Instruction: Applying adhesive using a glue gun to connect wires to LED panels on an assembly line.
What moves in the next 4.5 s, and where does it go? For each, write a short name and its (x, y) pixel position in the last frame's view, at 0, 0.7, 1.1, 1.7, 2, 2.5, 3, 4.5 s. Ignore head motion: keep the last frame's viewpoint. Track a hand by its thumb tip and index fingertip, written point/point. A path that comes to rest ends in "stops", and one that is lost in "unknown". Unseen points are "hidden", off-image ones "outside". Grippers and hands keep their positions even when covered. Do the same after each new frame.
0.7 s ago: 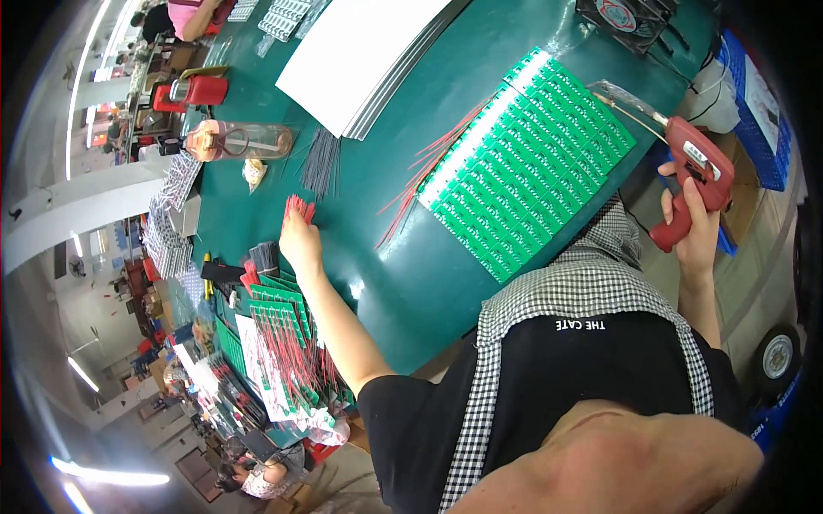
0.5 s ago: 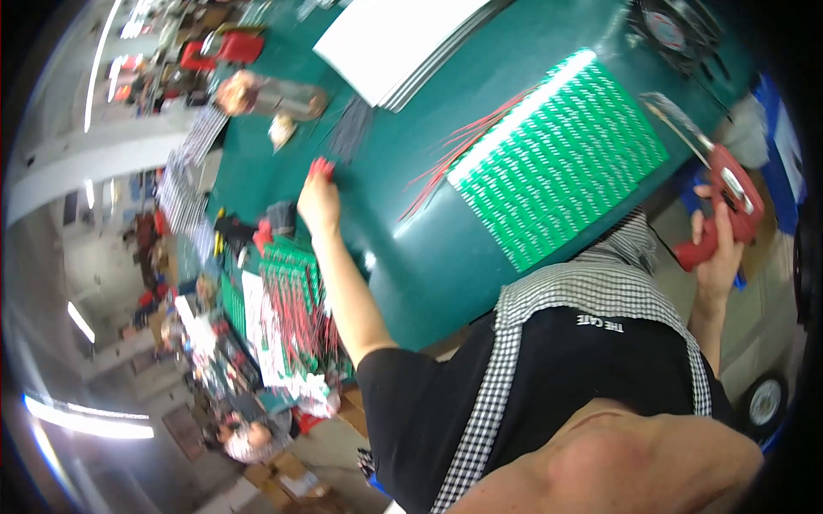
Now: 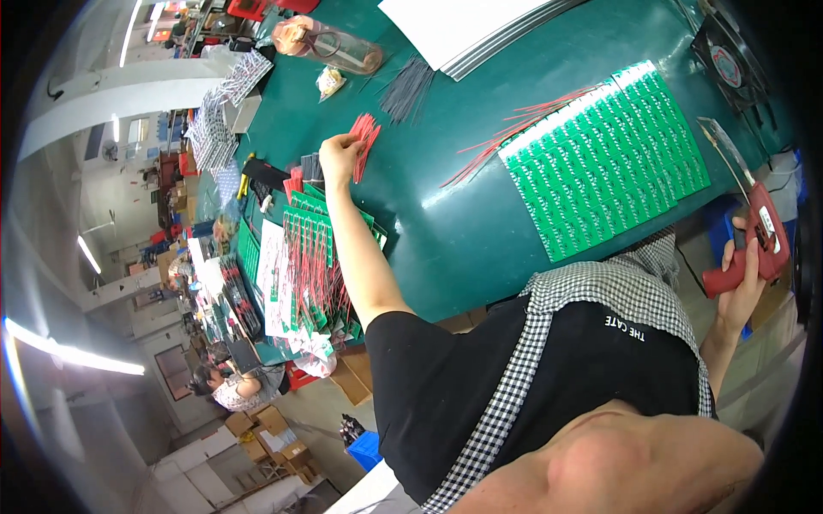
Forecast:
red soldering gun: (765, 229) (702, 72) (694, 74) (747, 121) (704, 178) (708, 178) (696, 204) (713, 153)
small bunch of red wires: hidden (380, 178) (384, 202) (419, 208) (612, 225) (640, 229) (638, 245) (610, 179)
left hand: (355, 143)/(350, 136) (380, 173)/(378, 165) (377, 197)/(375, 191) (415, 199)/(416, 189) (626, 212)/(632, 216) (660, 219)/(664, 222) (668, 235)/(667, 237) (629, 164)/(632, 167)
right hand: (754, 236)/(756, 211) (709, 81)/(686, 65) (703, 83)/(676, 67) (751, 145)/(730, 114) (698, 205)/(705, 147) (684, 220)/(687, 181) (679, 238)/(696, 175) (707, 180)/(715, 123)

